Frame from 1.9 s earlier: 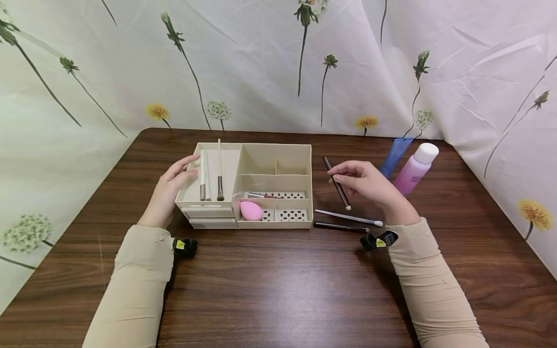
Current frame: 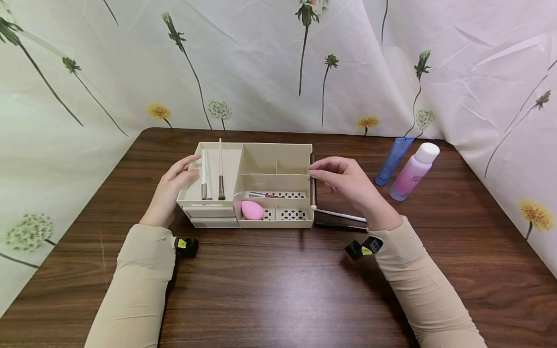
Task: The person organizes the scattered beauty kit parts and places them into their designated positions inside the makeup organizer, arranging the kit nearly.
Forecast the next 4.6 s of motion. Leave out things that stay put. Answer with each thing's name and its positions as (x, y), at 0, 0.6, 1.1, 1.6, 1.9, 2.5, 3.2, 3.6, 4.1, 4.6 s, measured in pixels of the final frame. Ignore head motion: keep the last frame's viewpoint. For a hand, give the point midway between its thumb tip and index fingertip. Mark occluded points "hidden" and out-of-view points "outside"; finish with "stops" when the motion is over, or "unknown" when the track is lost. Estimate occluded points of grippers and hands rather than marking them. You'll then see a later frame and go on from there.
black makeup brush with a pale tip: (312, 181) (297, 172) (276, 168) (256, 171) (245, 169) (232, 168) (230, 171) (226, 177) stops
right hand: (299, 171) (282, 162) (261, 157) (240, 161) (229, 159) (215, 154) (212, 162) (213, 164) (216, 161) (222, 161)

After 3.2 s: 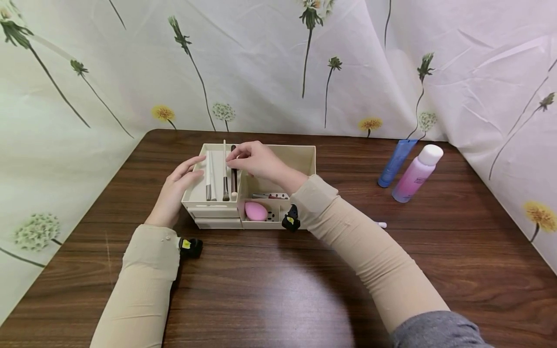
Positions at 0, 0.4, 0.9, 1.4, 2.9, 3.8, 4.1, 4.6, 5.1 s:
right hand: (216, 163) (217, 165) (220, 162) (227, 162) (266, 180) (302, 186) (312, 185) (329, 178) (335, 182)

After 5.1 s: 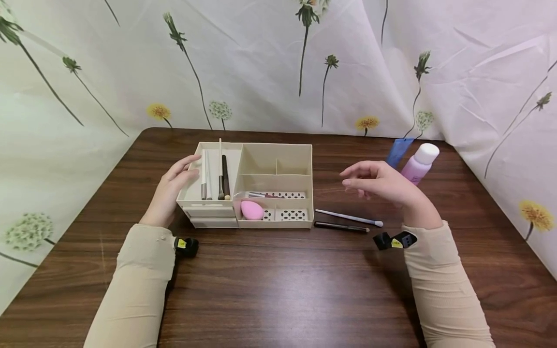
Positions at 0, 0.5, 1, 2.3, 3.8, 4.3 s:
right hand: (332, 180) (331, 190) (328, 202) (324, 218) (326, 223) (324, 224)

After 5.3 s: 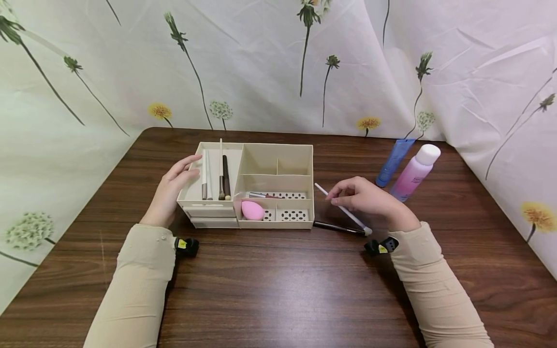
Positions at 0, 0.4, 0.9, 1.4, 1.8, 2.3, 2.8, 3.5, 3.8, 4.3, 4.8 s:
pale blue makeup brush: (343, 208) (338, 208) (333, 206) (324, 204) (313, 198) (296, 190) (283, 180) (264, 166) (256, 162) (237, 160) (222, 160)
right hand: (318, 202) (317, 196) (313, 191) (306, 186) (295, 181) (279, 173) (266, 163) (247, 149) (238, 146) (220, 143) (205, 143)

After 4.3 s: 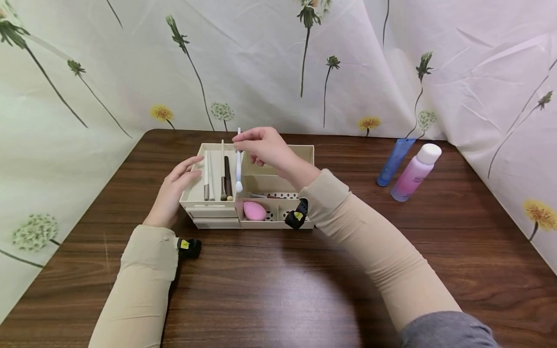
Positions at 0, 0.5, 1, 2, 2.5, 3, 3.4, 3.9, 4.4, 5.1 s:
pale blue makeup brush: (238, 160) (224, 161) (219, 165) (210, 175) stops
right hand: (222, 144) (207, 144) (201, 148) (203, 148) (203, 148) (214, 147) (222, 145) (235, 151) (252, 153) (279, 162)

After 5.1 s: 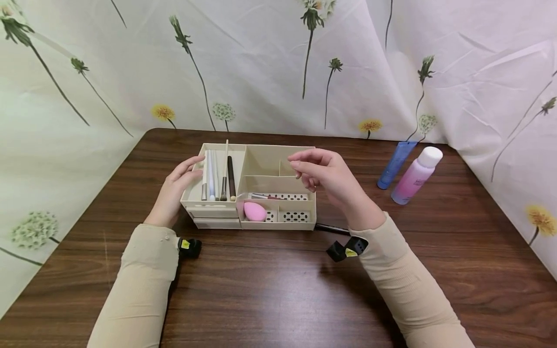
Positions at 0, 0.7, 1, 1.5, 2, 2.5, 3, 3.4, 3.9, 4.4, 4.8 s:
right hand: (281, 163) (298, 175) (302, 179) (305, 189) (308, 198) (314, 207) (316, 214) (317, 218) (317, 222) (318, 226) (318, 229)

